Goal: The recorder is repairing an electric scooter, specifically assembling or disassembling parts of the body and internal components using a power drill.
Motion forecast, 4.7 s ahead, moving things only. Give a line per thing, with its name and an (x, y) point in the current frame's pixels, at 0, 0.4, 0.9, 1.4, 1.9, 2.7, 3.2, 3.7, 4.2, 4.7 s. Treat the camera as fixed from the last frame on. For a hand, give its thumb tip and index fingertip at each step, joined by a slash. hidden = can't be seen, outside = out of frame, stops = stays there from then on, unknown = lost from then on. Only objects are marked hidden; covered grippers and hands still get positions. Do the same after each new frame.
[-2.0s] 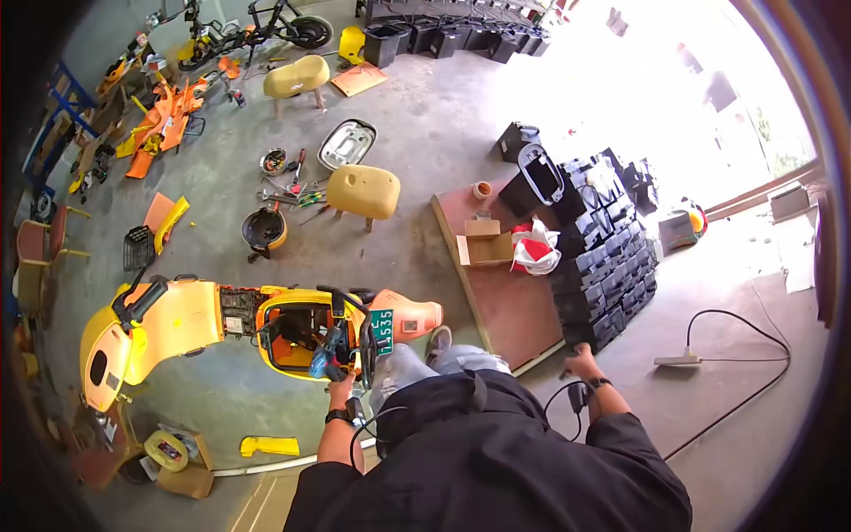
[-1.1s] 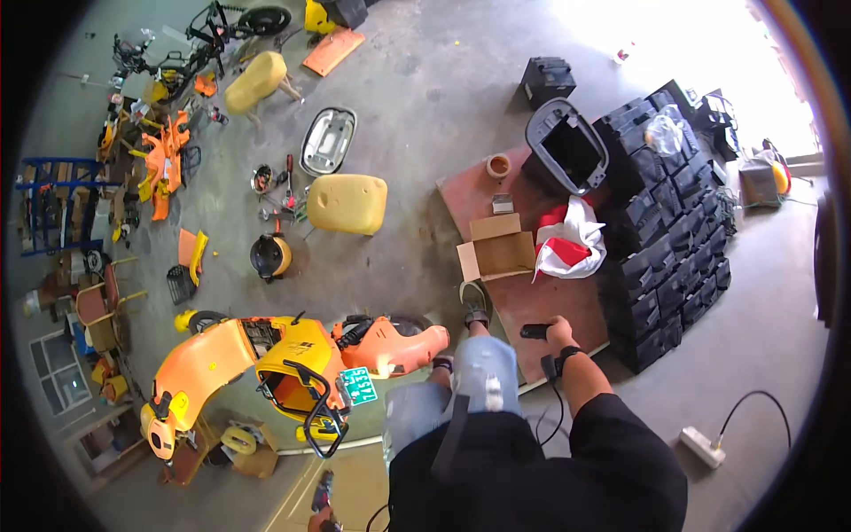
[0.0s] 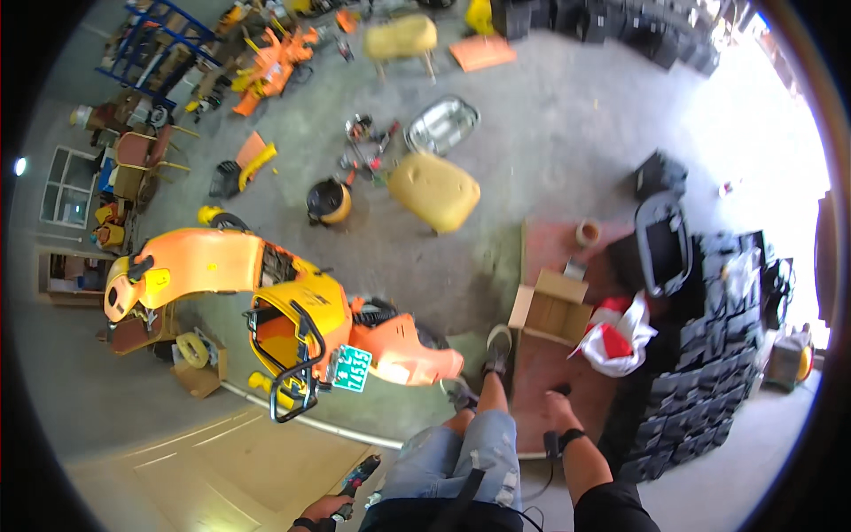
cordless power drill: (356, 481) (371, 386) (469, 251) (502, 200) (519, 174) (455, 99) (290, 162) (303, 141) (296, 143) (348, 128)
orange and yellow electric scooter: (277, 279) (277, 279) (277, 279) (272, 275) (269, 274) (242, 285) (234, 280) (159, 255) (163, 236) (164, 241)
left hand: (352, 497)/(353, 505) (373, 418)/(396, 424) (403, 361)/(405, 369) (292, 361)/(288, 359) (309, 370)/(311, 382) (285, 349)/(302, 364) (292, 357)/(311, 369) (163, 305)/(153, 308) (166, 254)/(160, 258) (129, 201)/(131, 215)
right hand: (538, 405)/(542, 401) (409, 404)/(397, 391) (470, 275)/(460, 267) (630, 299)/(633, 298) (512, 186)/(515, 188) (467, 111)/(475, 109) (299, 165)/(303, 161) (313, 144)/(322, 140) (301, 147)/(308, 144) (356, 137)/(360, 138)

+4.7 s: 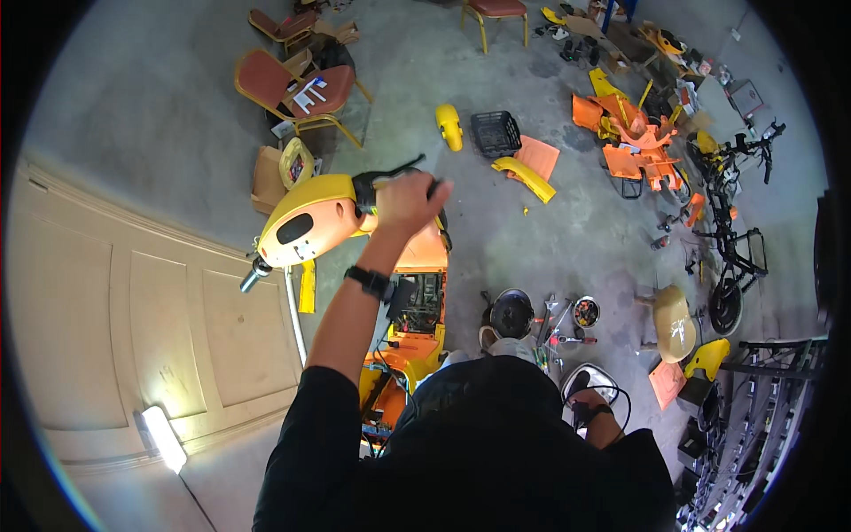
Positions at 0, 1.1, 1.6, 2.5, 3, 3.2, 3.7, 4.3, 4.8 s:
cordless power drill: (578, 387) (561, 426) hidden hidden hidden (597, 280) (575, 257) (634, 324) (601, 283)
orange and yellow electric scooter: (418, 295) (417, 305) (405, 307) (410, 300) (416, 279) (417, 282) (376, 244) stops
left hand: (447, 186)/(425, 190) (369, 175)/(357, 144) (345, 199)/(322, 174) (342, 203)/(319, 179) (333, 213)/(309, 192) (331, 217)/(306, 198) (416, 424)/(418, 423) (413, 343)/(416, 349) (471, 235)/(470, 246)
right hand: (569, 404)/(569, 403) (551, 433)/(555, 439) (558, 444)/(565, 447) (565, 416)/(573, 418) (589, 336)/(595, 339) (597, 295)/(601, 297) (580, 271)/(584, 273) (637, 337)/(636, 338) (599, 295)/(597, 295)

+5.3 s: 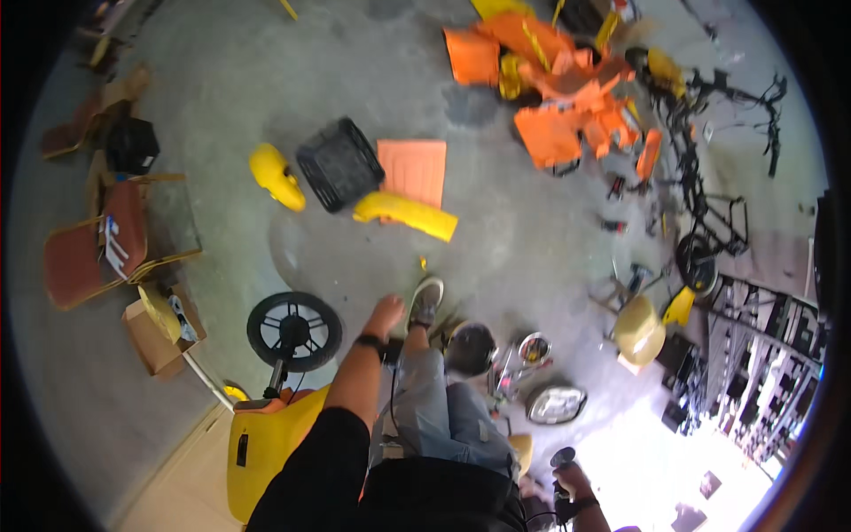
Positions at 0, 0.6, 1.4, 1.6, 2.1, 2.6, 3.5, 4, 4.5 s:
cordless power drill: (562, 465) (467, 492) (473, 500) (494, 488) (538, 442) (544, 485) (548, 513) (563, 499) (589, 472)
long curved yellow side panel: (407, 213) (407, 213) (404, 229) (416, 249) (459, 392) (387, 434) (394, 458) (387, 467) (400, 479)
left hand: (404, 309)/(400, 313) (424, 237)/(418, 240) (403, 219)/(404, 222) (420, 253)/(418, 253) (460, 426)/(459, 420) (390, 464)/(389, 457) (398, 469)/(399, 462) (391, 472)/(392, 468) (407, 480)/(405, 473)
right hand: (552, 476)/(556, 469) (466, 496)/(459, 498) (470, 501)/(464, 502) (488, 491)/(483, 492) (531, 450)/(532, 447) (536, 494)/(538, 489) (541, 522)/(543, 515) (551, 509)/(558, 501) (585, 483)/(588, 476)

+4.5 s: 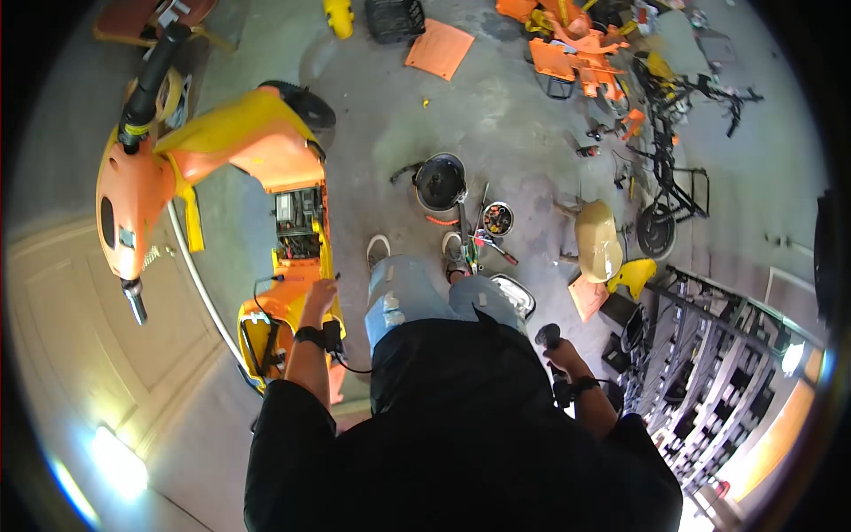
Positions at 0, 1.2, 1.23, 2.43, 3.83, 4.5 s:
cordless power drill: (549, 340) (375, 321) (377, 312) (409, 265) (396, 183) (394, 293)
long curved yellow side panel: (328, 286) (381, 298) (380, 297) (381, 226) (374, 171) (382, 170)
stool with yellow padded seat: (449, 341) (449, 341) (449, 341) (443, 310) (412, 285) hidden
left hand: (336, 287)/(336, 282) (384, 346)/(376, 329) (382, 342)/(373, 327) (433, 312)/(419, 306) (410, 254)/(397, 252) (387, 281)/(383, 271)
right hand: (544, 354)/(546, 351) (396, 302)/(394, 302) (395, 296)/(394, 297) (401, 243)/(401, 246) (390, 174)/(388, 174) (401, 171)/(394, 165)

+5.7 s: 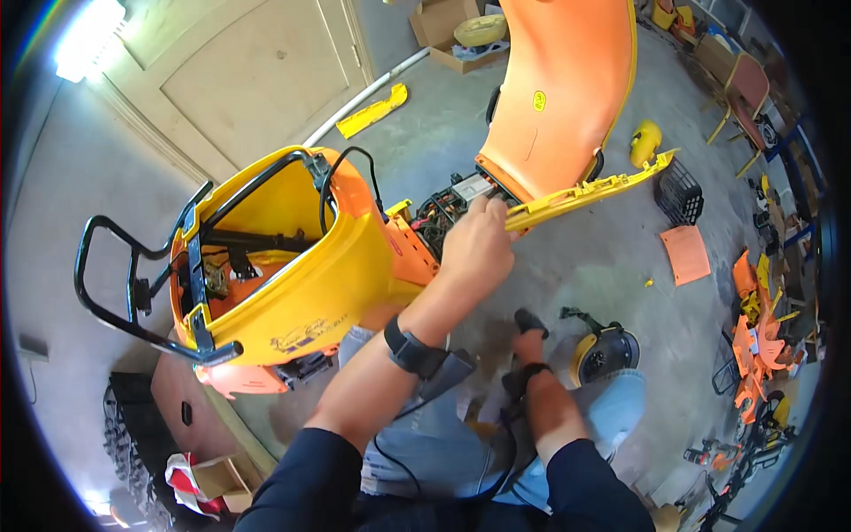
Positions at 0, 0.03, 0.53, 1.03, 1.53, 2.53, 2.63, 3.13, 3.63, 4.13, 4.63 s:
cordless power drill: (529, 329) (525, 331) (523, 340) (436, 276) stops
long curved yellow side panel: (572, 199) (572, 197) (546, 188) (546, 205) (542, 255) (507, 256) (506, 256) stops
left hand: (510, 238)/(498, 217) (513, 239)/(500, 218) (496, 231)/(483, 216) (514, 240)/(501, 224) (514, 304)/(511, 275) (567, 302)/(567, 285) (566, 302)/(567, 286) (565, 309)/(567, 296) (564, 312)/(568, 297) (565, 315)/(568, 302) (560, 321)/(563, 310)
right hand: (516, 328)/(527, 323) (515, 334)/(531, 326) (513, 360)/(544, 339) (533, 299)/(532, 294) (544, 249)/(520, 259) (519, 237)/(514, 236) (514, 235)/(513, 231) (501, 235)/(511, 231) (496, 237)/(498, 246) (469, 253)/(470, 255) (471, 247)/(485, 263)

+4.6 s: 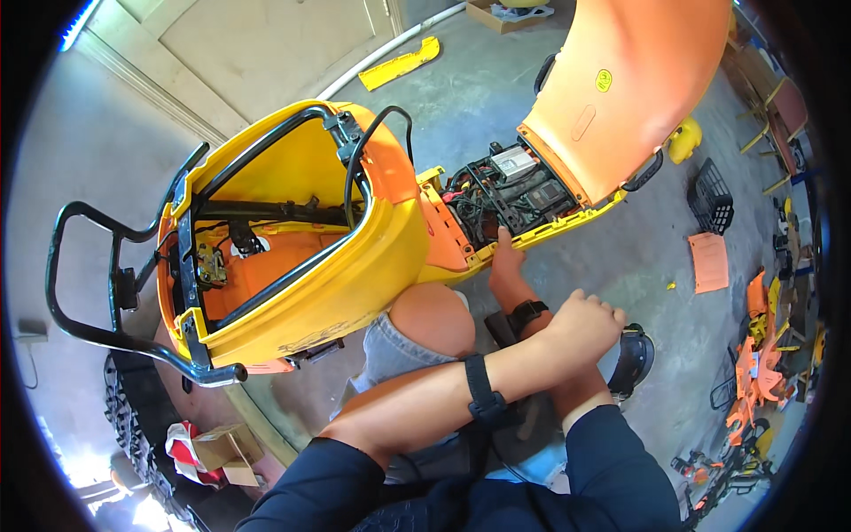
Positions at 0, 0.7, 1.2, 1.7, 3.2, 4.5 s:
long curved yellow side panel: (532, 238) (524, 236) (538, 234) (544, 229) (553, 226) (554, 232)
left hand: (600, 334)/(604, 323) (504, 218)/(495, 205) (487, 263)/(477, 214) (491, 259)/(477, 218) (496, 257)/(494, 229) (489, 262)/(489, 234)
right hand: (504, 226)/(515, 243) (504, 232)/(492, 241) (512, 238)/(493, 247) (518, 240)/(498, 248) (540, 225)/(555, 224) (628, 179)/(621, 173)

